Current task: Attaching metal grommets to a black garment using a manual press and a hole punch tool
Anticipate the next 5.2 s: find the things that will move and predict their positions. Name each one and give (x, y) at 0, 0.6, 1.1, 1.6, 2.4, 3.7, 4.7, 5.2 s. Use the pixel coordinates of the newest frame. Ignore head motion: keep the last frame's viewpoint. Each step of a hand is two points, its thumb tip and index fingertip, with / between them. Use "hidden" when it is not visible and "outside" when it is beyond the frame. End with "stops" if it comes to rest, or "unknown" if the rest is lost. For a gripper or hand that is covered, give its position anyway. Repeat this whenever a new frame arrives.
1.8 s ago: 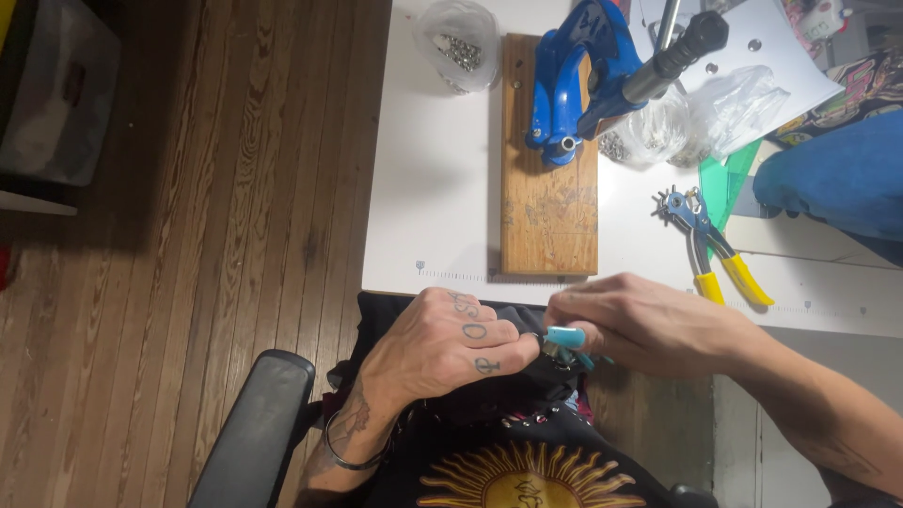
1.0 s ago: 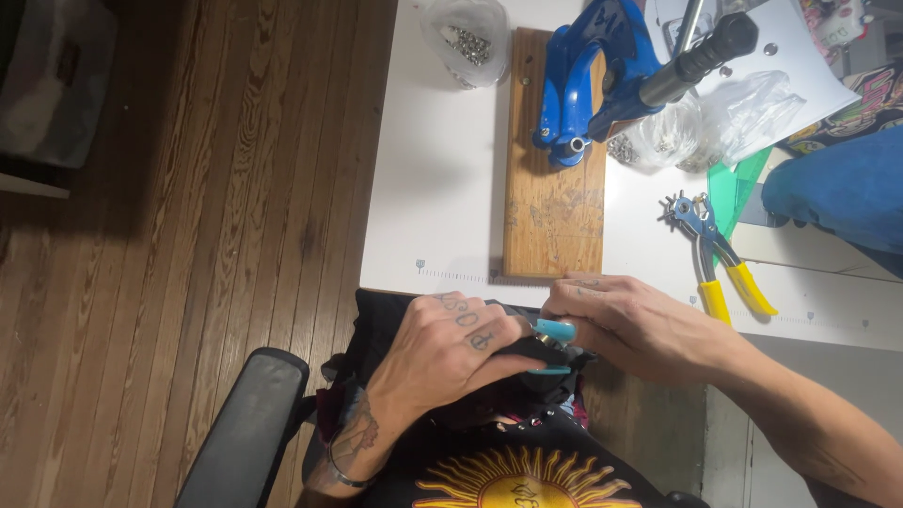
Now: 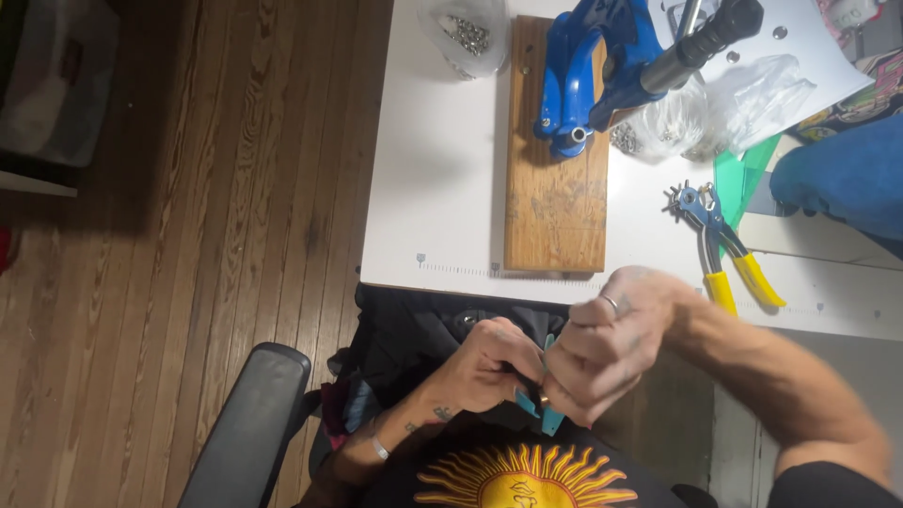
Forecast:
small black press die: (529, 384) (528, 370) (515, 326) (531, 291) (534, 278) (517, 281) (525, 287) (520, 292)
small metal press die: (545, 399) hidden hidden hidden (545, 277) (525, 291) (544, 289) (541, 293)
left hand: (521, 399)/(538, 391) (528, 385)/(539, 374) (546, 357)/(525, 303) (538, 303)/(545, 280) (520, 275)/(529, 275) (508, 283)/(516, 283) (510, 267)/(534, 290) (514, 290)/(512, 307)
right hand: (564, 362)/(550, 377) (577, 346)/(555, 363) (547, 298)/(549, 304) (561, 283)/(564, 286) (560, 268)/(570, 302) (534, 280)/(530, 294) (555, 283)/(559, 272) (556, 286)/(553, 278)

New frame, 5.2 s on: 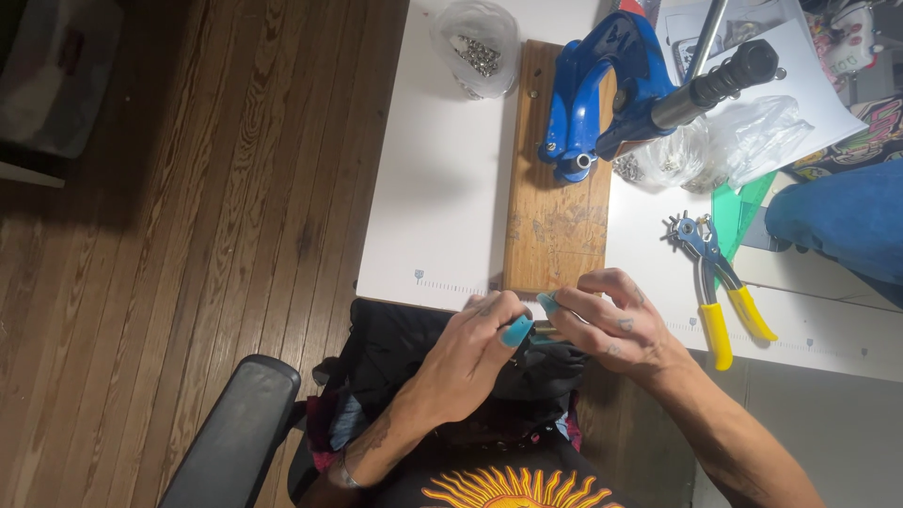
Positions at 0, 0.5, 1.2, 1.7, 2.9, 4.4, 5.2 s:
small black press die: (523, 327) (523, 328) (523, 329) (523, 347) (510, 329) (512, 338) (486, 320)
small metal press die: (543, 327) (541, 334) (537, 344) (540, 344) (533, 324) (517, 345) (611, 254)
left hand: (518, 326)/(514, 341) (525, 335)/(523, 350) (524, 331)/(533, 351) (525, 329)/(525, 363) (536, 365)/(508, 298) (511, 350)/(512, 338) (489, 322)/(504, 313)
right hand: (558, 321)/(556, 313) (546, 341)/(554, 321) (535, 363)/(541, 340) (555, 337)/(557, 333) (547, 310)/(556, 345) (532, 343)/(527, 345) (622, 244)/(601, 238)

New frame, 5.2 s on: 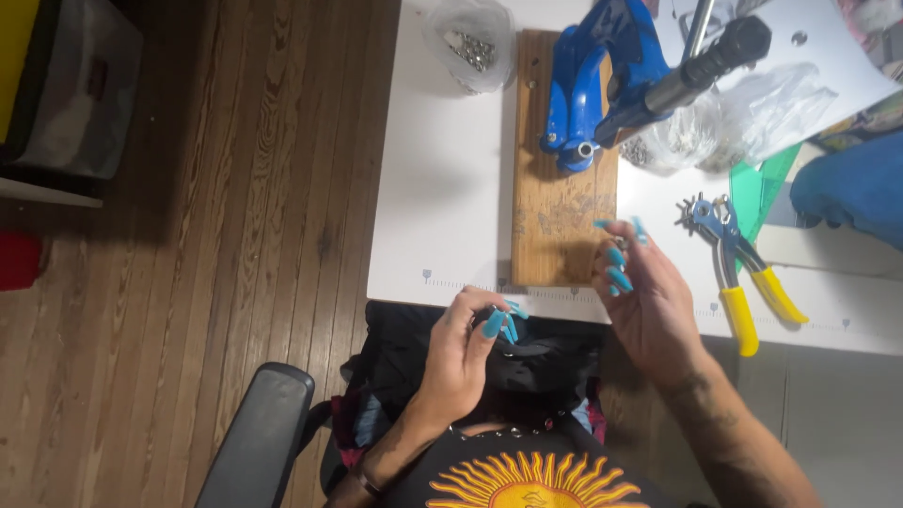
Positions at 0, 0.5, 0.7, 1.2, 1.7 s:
small black press die: (488, 319) (483, 329) (500, 330) (505, 343) (503, 351)
small metal press die: (618, 244) (655, 245) (660, 225) (630, 184) (600, 142)
left hand: (489, 322)/(507, 311) (503, 335)/(500, 313) (512, 334)/(500, 314) (515, 352)/(502, 334) (516, 354)/(506, 339)
right hand: (629, 233)/(607, 228) (693, 216)/(671, 208) (687, 193)/(655, 197) (610, 162)/(634, 136) (593, 153)/(611, 141)

